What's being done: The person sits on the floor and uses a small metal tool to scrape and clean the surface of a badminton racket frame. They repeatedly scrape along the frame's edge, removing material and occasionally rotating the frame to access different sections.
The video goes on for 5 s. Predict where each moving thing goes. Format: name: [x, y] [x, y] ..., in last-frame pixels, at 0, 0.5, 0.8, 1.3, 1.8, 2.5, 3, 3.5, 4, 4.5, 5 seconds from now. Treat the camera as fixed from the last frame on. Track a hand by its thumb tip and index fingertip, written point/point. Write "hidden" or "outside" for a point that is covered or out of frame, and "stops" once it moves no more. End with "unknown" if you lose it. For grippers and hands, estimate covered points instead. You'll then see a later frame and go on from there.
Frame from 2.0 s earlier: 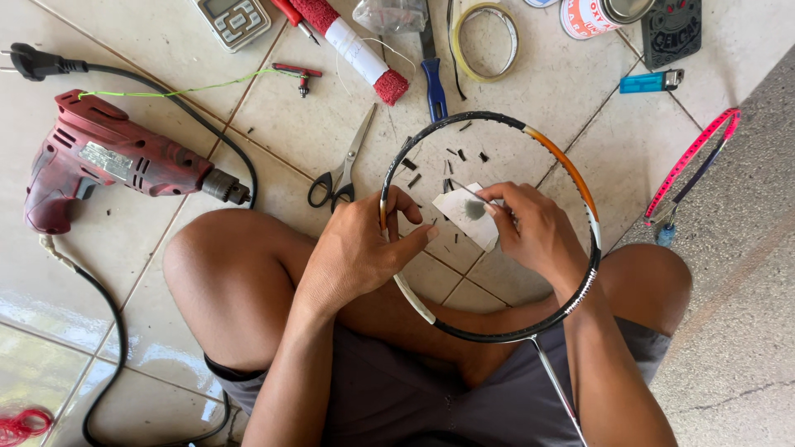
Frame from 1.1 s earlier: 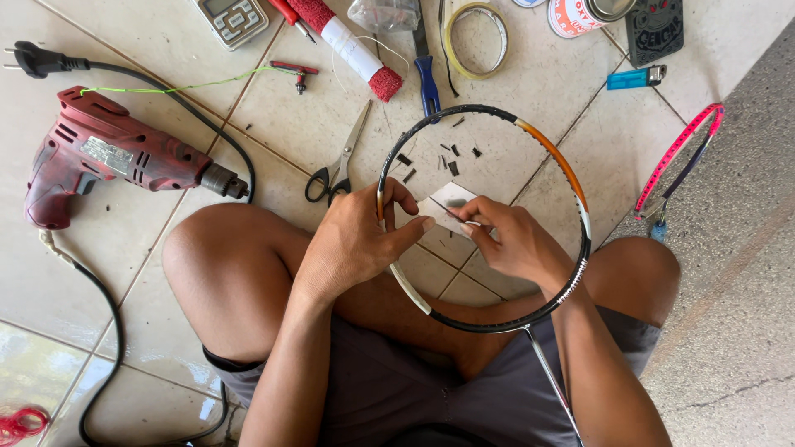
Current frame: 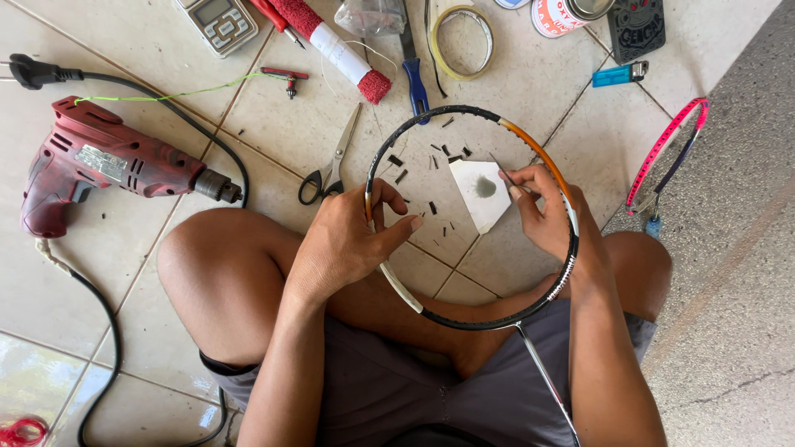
black, orange and white badminton racket frame: [472, 219] [473, 217] [474, 218] [473, 217] [474, 215] [469, 216] [467, 218] [473, 210] [474, 206] [475, 207] [489, 224]
thin metal scraping tool: [509, 181] [509, 170] [479, 201] [489, 177] [472, 175] [432, 208] [472, 177] [478, 139] [475, 136] [472, 138] [552, 118]
left hand: [410, 223]/[401, 214] [408, 222]/[401, 213] [412, 224]/[403, 213] [409, 221]/[402, 212] [410, 219]/[402, 208] [407, 221]/[396, 212] [406, 223]/[397, 213] [407, 215]/[398, 204] [410, 210]/[403, 201] [410, 212]/[402, 202] [433, 226]/[416, 221]
right hand: [515, 191]/[511, 184] [512, 178]/[511, 170] [480, 196]/[483, 190] [490, 179]/[488, 172] [472, 180]/[472, 173] [429, 197]/[431, 187] [476, 181]/[466, 176] [493, 129]/[480, 137] [483, 128]/[471, 138] [486, 130]/[468, 139] [563, 126]/[553, 116]

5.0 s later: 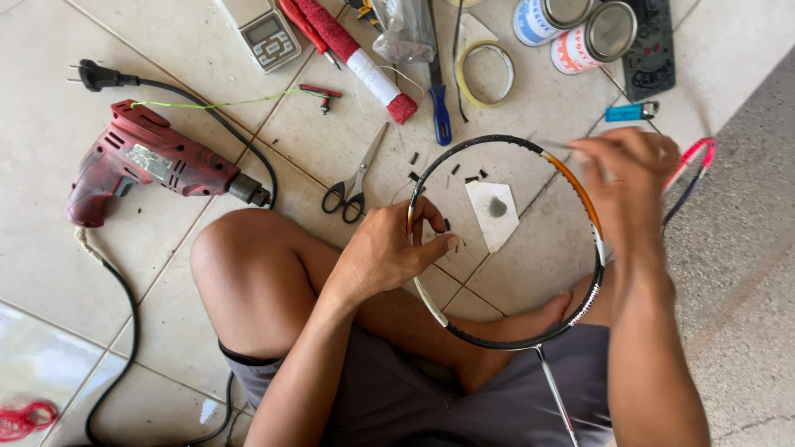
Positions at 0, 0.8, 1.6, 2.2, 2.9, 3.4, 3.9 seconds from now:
black, orange and white badminton racket frame: [507, 242] [555, 331] [559, 349] [559, 348] [563, 330] [560, 311] [560, 306]
thin metal scraping tool: [569, 148] [619, 316] [578, 307] [577, 303] [678, 243] [516, 246] [507, 242]
left hand: [454, 241]/[437, 235] [518, 359]/[488, 321] [517, 393]/[492, 336] [520, 391]/[491, 340] [512, 351]/[483, 313] [513, 320]/[485, 289] [512, 318]/[485, 288]
right hand: [578, 156]/[570, 146] [644, 329]/[646, 323] [609, 320]/[603, 312] [611, 312]/[601, 305] [675, 237]/[684, 222] [520, 255]/[516, 249] [513, 256]/[508, 253]

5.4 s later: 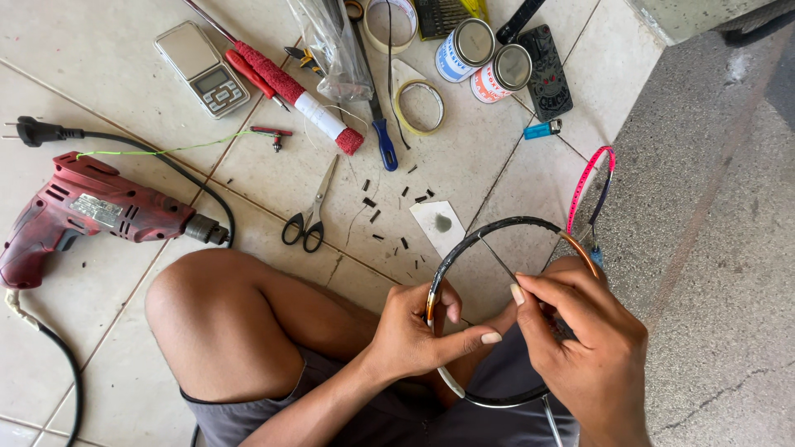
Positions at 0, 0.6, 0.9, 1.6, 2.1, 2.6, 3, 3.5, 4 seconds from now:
black, orange and white badminton racket frame: [517, 312] [515, 311] [516, 312] [518, 315] [526, 317] [531, 319] stops
thin metal scraping tool: [507, 269] [503, 272] [508, 275] [500, 275] [514, 271] [499, 267] [489, 262] [488, 263] [501, 260]
right hand: [521, 285]/[519, 279] [516, 286]/[515, 280] [521, 289]/[519, 281] [514, 285]/[511, 284] [519, 285]/[518, 280] [510, 277]/[508, 270] [505, 270]/[499, 267] [502, 271]/[499, 266] [512, 269]/[510, 264]

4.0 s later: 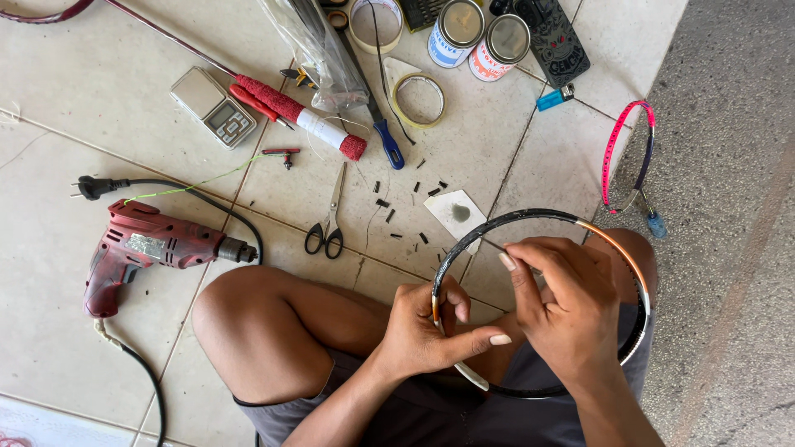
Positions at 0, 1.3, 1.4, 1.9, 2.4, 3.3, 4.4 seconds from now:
black, orange and white badminton racket frame: [540, 304] [539, 310] [541, 313] [543, 324] stops
thin metal scraping tool: [498, 247] [512, 294] [512, 299] [521, 291] [527, 288] [504, 301] [511, 290]
left hand: [503, 339]/[456, 320] [507, 346]/[460, 326] [510, 350]/[463, 330] [513, 362]/[467, 338] [509, 365]/[464, 341] stops
right hand: [511, 255]/[508, 249] [530, 319]/[523, 308] [531, 331]/[527, 323] [540, 322]/[529, 311] [549, 324]/[540, 311] [524, 333]/[515, 319] [527, 316]/[519, 306]

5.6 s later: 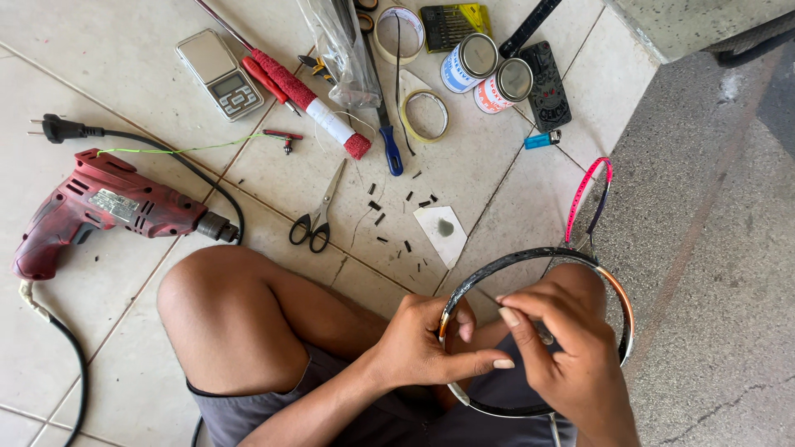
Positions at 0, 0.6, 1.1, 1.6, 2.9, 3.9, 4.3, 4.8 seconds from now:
black, orange and white badminton racket frame: [535, 332] [533, 333] [533, 335] [533, 333] [561, 358] [557, 349] [558, 350] [538, 332]
thin metal scraping tool: [496, 300] [500, 309] [519, 299] [521, 295] [448, 230] [455, 255] [451, 266] [527, 246]
left hand: [503, 364]/[461, 337] [502, 366]/[460, 339] [502, 368]/[459, 341] [502, 367]/[460, 338] [508, 390]/[472, 357] [511, 389]/[485, 353] [515, 384]/[483, 353] [507, 354]/[454, 345]
right hand: [508, 312]/[501, 306] [517, 321]/[509, 316] [541, 314]/[533, 310] [540, 310]/[532, 306] [452, 237]/[449, 230] [462, 255]/[455, 253] [459, 268]/[451, 269] [507, 245]/[506, 240]

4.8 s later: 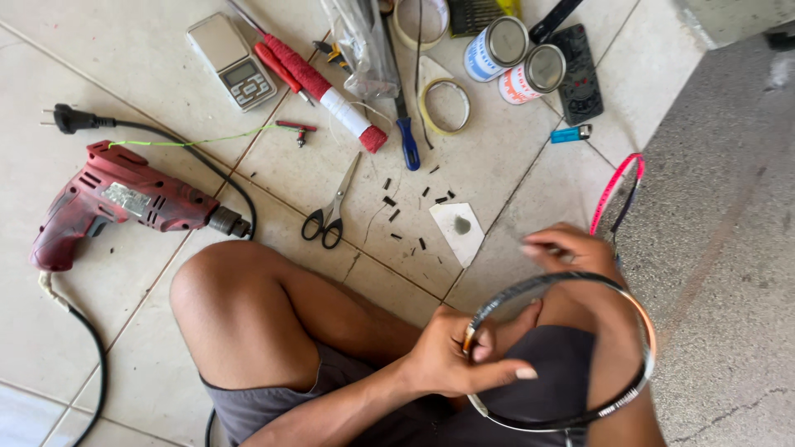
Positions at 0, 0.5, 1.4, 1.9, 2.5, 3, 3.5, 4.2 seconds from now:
black, orange and white badminton racket frame: [559, 351] [547, 330] [549, 338] [548, 336] [550, 320] [514, 279] stops
thin metal scraping tool: [549, 251] [543, 270] [525, 327] [521, 326] [721, 288] [494, 256] [491, 254] [499, 252]
left hand: [524, 373]/[468, 358] [521, 356]/[462, 354] [524, 376]/[460, 359] [525, 376]/[461, 357] [511, 341]/[448, 321] [475, 298]/[429, 284] stops
right hand: [527, 248]/[526, 243] [613, 361]/[616, 353] [546, 341]/[538, 336] [539, 338]/[530, 330] [713, 295]/[733, 289] [498, 260]/[493, 254] [494, 258]/[489, 255] [494, 251]/[489, 247]

